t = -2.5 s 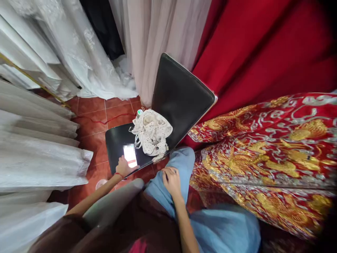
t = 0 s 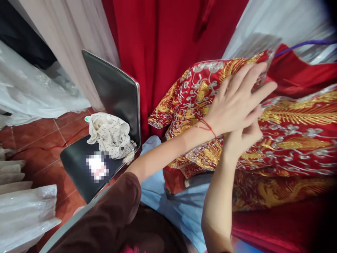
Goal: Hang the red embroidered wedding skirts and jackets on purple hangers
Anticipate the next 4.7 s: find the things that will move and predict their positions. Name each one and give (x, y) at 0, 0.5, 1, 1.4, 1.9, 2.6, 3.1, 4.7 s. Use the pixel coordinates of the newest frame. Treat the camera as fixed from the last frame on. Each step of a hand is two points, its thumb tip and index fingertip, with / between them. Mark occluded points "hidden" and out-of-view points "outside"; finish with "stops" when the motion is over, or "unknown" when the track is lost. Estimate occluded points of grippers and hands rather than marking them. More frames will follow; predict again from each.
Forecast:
red jacket with gold embroidery: (253, 126) (246, 123) (245, 120) (235, 108) (233, 108) (248, 115) (257, 127) (248, 126)
left hand: (257, 97)/(271, 81) (256, 102)/(267, 95) (267, 95)/(243, 92) (262, 105)/(245, 106) (254, 105)/(250, 108) (264, 102)/(243, 112) (258, 97)/(244, 108) (177, 142)/(173, 144)
right hand: (251, 113)/(236, 113) (253, 109)/(244, 124) (256, 114)/(246, 129) (255, 109)/(250, 130) (247, 109)/(241, 123) (243, 115)/(237, 130) (247, 108)/(233, 118) unknown

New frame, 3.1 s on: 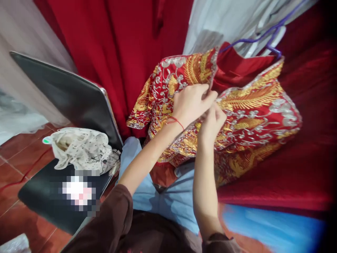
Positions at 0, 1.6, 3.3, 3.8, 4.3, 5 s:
red jacket with gold embroidery: (219, 112) (212, 115) hidden (230, 141) (236, 146) (219, 144)
left hand: (214, 91)/(206, 101) (160, 142)/(157, 145) unknown

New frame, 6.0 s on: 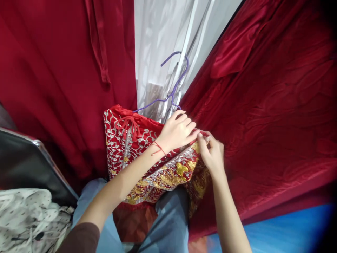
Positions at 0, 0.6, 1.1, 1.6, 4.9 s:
red jacket with gold embroidery: (179, 176) (196, 199) (194, 195) (192, 190) (111, 204)
red skirt with silver embroidery: (140, 151) (158, 159) (155, 163) (151, 156) (169, 158)
left hand: (199, 131)/(195, 129) (190, 131)/(186, 131) (191, 131)/(190, 131) (192, 135)/(192, 133) unknown
right hand: (199, 136)/(195, 137) (223, 185)/(223, 202) unknown

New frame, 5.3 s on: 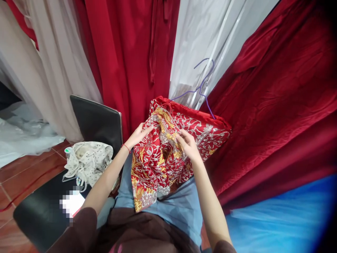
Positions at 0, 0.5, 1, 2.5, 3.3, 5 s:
red jacket with gold embroidery: (155, 155) (155, 143) (156, 131) (148, 125) (92, 98) (100, 122)
left hand: (151, 126)/(150, 125) (150, 107)/(147, 107) (157, 97)/(158, 101) (134, 88)/(132, 91) (65, 77)/(73, 82) (64, 98)/(64, 98)
right hand: (176, 135)/(175, 137) (171, 108)/(168, 109) (158, 79)/(155, 80) (148, 90)/(151, 93) (110, 97)/(103, 95) (139, 128)/(134, 114)

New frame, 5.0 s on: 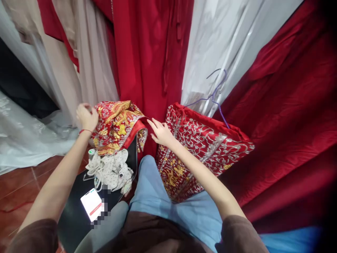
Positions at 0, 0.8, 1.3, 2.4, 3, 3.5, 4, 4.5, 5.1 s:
red skirt with silver embroidery: (197, 151) (189, 154) (192, 156) stops
left hand: (93, 107)/(93, 107) (183, 115)/(176, 117) (185, 117)/(180, 120) (182, 122)/(178, 121) (182, 123)/(177, 121) (179, 126)/(178, 121) (176, 125)/(178, 121) (186, 125)/(178, 121) (184, 121)/(179, 123)
right hand: (153, 133)/(148, 120) (206, 134)/(209, 129) (194, 127)/(191, 128) (227, 166)/(218, 169) (201, 142)/(199, 142) (189, 131)/(190, 136) (184, 165)/(185, 165) (184, 127)/(185, 130) (183, 130)/(182, 137)

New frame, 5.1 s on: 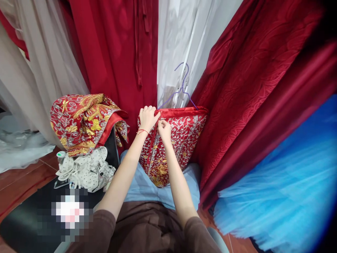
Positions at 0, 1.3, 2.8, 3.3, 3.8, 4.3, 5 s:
left hand: (159, 112)/(155, 114) (159, 110)/(155, 113) (160, 108)/(159, 106) (163, 110)/(157, 116) (161, 112)/(158, 119) (164, 117)/(161, 119) (165, 105)/(157, 111)
right hand: (159, 120)/(158, 126) (156, 117)/(158, 124) (158, 116)/(160, 120) (156, 116)/(159, 120) (157, 120)/(158, 125) (157, 118)/(160, 126) (156, 112)/(160, 117)

